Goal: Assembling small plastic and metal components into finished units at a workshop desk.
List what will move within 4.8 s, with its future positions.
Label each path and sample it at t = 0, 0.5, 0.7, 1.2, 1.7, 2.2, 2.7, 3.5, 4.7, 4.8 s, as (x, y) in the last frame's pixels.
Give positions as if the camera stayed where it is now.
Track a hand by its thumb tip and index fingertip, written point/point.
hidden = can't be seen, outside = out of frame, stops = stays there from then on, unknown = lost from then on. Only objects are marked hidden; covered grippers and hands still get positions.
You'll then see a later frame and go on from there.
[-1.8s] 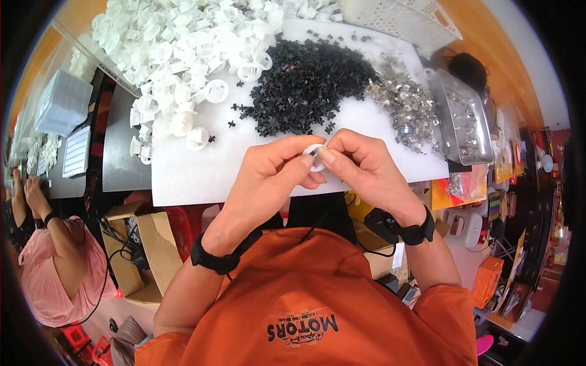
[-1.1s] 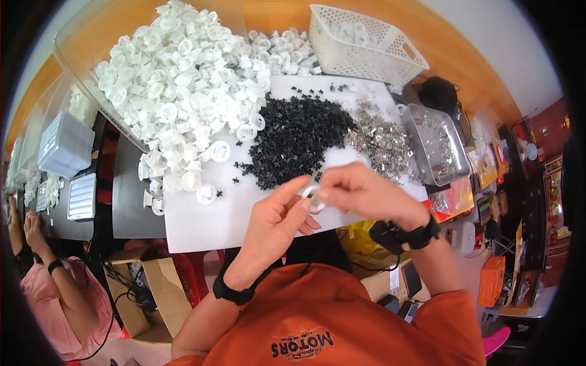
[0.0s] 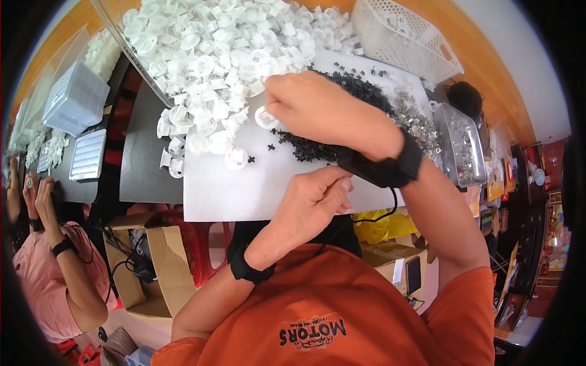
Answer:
white round plastic housing: (266, 117) (342, 164) (339, 162) (353, 165) (357, 170) (348, 163) (345, 165) (342, 166) stops
small silver metal clip: hidden hidden hidden (395, 134) (383, 148) (371, 163) (340, 166) (338, 166) hidden hidden
left hand: (347, 182)/(352, 183) (330, 155)/(344, 154) (331, 155)/(340, 145) (337, 157)/(342, 150) (346, 162)/(350, 156) (333, 156)/(342, 152) (328, 151)/(344, 158) (326, 152)/(339, 166) (331, 168)/(336, 161) (330, 169)/(336, 162)
right hand: (281, 106)/(286, 106) (352, 157)/(356, 152) (350, 168)/(361, 168) (408, 133)/(406, 130) (401, 134)/(398, 132) (378, 161)/(382, 163) (352, 167)/(352, 172) (355, 183)/(349, 175) (343, 177)/(345, 181) (343, 178)/(344, 181)

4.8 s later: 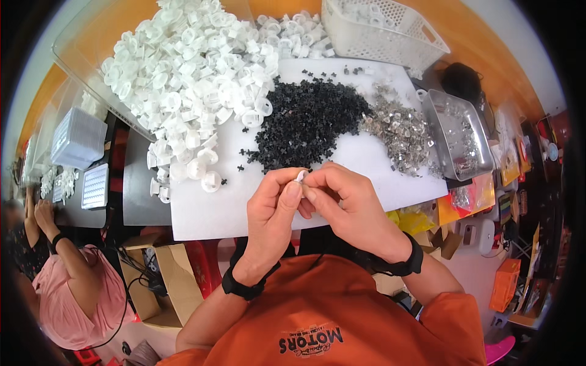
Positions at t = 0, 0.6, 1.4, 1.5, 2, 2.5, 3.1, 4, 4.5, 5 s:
white round plastic housing: (301, 178) (304, 182) (292, 176) (295, 175) (279, 176) (290, 184) (288, 182) (291, 193) stops
small silver metal clip: hidden (306, 182) (291, 177) (295, 176) (278, 177) (289, 185) (288, 183) (291, 194) stops
small black cross-shaped plastic piece: hidden hidden hidden hidden (329, 166) (329, 166) (320, 172) (303, 185) (287, 184) (286, 182)
left hand: (296, 183)/(306, 175) (297, 183)/(308, 172) (270, 164)/(298, 160) (275, 164)/(302, 161) (255, 164)/(288, 159) (269, 171)/(299, 172) (270, 170)/(298, 171) (272, 164)/(304, 197) (272, 162)/(293, 196) (272, 162)/(295, 195)
right hand: (312, 190)/(314, 194) (329, 185)/(327, 182) (334, 170)/(330, 166) (316, 175)/(317, 174) (348, 166)/(339, 159) (342, 167)/(334, 160) (340, 166)/(342, 164) (314, 179)/(309, 181) (298, 183)/(304, 184) (303, 184)/(306, 181)

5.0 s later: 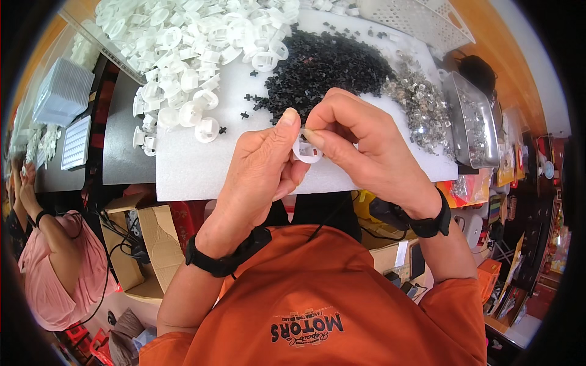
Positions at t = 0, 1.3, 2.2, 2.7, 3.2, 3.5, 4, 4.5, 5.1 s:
white round plastic housing: (307, 148) (317, 161) (316, 163) (318, 164) (318, 161) (322, 157) (330, 139) (322, 143) (320, 146)
small silver metal clip: (306, 149) (316, 164) (317, 166) (318, 167) (323, 158) (325, 152) (330, 142) hidden hidden
small black cross-shaped plastic piece: (303, 135) (315, 155) (313, 157) (315, 159) (321, 148) (325, 141) (331, 129) (322, 133) (321, 137)
left hand: (286, 111)/(308, 153) (304, 142)/(324, 149) (307, 161)/(323, 152) (311, 161)/(324, 153) (315, 155)/(325, 150) (318, 148)/(330, 143) (312, 124)/(333, 127) (311, 126)/(327, 142) (310, 127)/(326, 141)
right hand: (321, 140)/(327, 137) (324, 156)/(342, 171) (325, 159)/(343, 174) (326, 159)/(341, 174) (327, 155)/(335, 168) (332, 151)/(339, 164) (351, 133)/(357, 133) (341, 136)/(340, 133) (331, 153)/(337, 141)

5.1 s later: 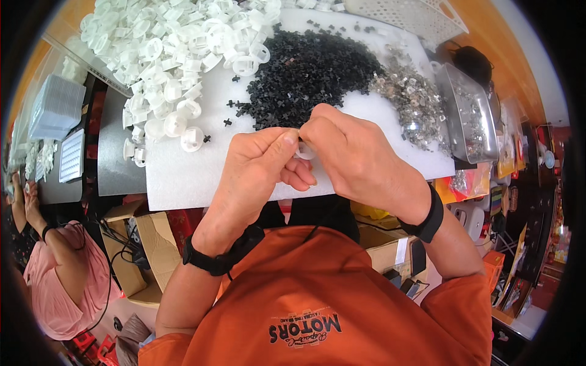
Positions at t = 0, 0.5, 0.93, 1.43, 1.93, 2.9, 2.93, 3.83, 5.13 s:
left hand: (293, 131)/(312, 143) (297, 142)/(315, 143) (298, 143)/(316, 141) (298, 145)/(316, 136) (299, 145)/(318, 137) (297, 132)/(315, 136) (297, 132)/(315, 138) (298, 136)/(314, 140) (301, 144)/(317, 143)
right hand: (317, 156)/(321, 144) (321, 149)/(330, 158) (320, 148)/(329, 158) (314, 145)/(323, 157) (312, 148)/(322, 159) (329, 141)/(332, 135) (330, 142)/(333, 135) (324, 146)/(330, 137) (317, 145)/(330, 154)

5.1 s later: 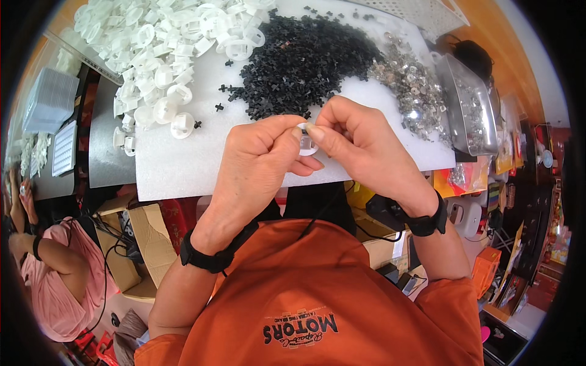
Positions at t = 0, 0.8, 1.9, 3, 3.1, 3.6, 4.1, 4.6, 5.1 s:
white round plastic housing: (307, 139) (309, 140) (309, 140) (311, 129) (312, 127) (311, 128) (309, 125) (309, 130) (308, 136)
small silver metal clip: (307, 142) (308, 144) hidden hidden hidden (311, 129) (309, 126) hidden hidden
left hand: (297, 130)/(314, 130) (299, 132)/(315, 128) (305, 129)/(312, 134) (293, 116)/(314, 117) (294, 113)/(313, 118) (294, 113)/(315, 128) (293, 108)/(313, 130) (295, 111)/(314, 128) (300, 117)/(316, 131)
right hand: (314, 131)/(328, 141) (321, 135)/(330, 143) (318, 138)/(329, 148) (326, 125)/(331, 118) (330, 122)/(333, 117) (326, 119)/(333, 116) (324, 120)/(330, 115) (331, 130)/(328, 120) (319, 137)/(322, 126)

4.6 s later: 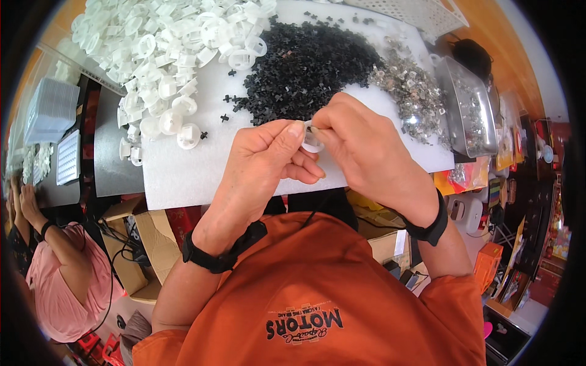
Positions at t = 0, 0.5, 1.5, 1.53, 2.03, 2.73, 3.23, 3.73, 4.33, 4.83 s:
white round plastic housing: (312, 138) (311, 144) (314, 147) (314, 147) (313, 150) (314, 138) (307, 133) (317, 142) (315, 140) (310, 130)
small silver metal clip: hidden hidden (312, 149) (312, 149) (313, 153) (312, 141) (305, 137) (316, 144) (314, 143) (309, 132)
small black cross-shaped plastic piece: hidden hidden (311, 140) (311, 140) (312, 145) (316, 131) (304, 127) (317, 135) (314, 131) hidden
left hand: (298, 121)/(317, 136) (303, 126)/(319, 138) (308, 137)/(321, 136) (309, 139)/(321, 137) (308, 144)/(321, 137) (299, 126)/(317, 117) (291, 123)/(310, 121) (306, 133)/(320, 128) (304, 128)/(318, 124) (296, 117)/(312, 117)
right hand: (334, 138)/(331, 129) (322, 144)/(324, 135) (320, 142)/(332, 150) (321, 143)/(334, 151) (323, 147)/(339, 155) (332, 134)/(330, 125) (329, 150)/(322, 135) (331, 137)/(334, 136) (334, 142)/(339, 138) (334, 126)/(342, 123)

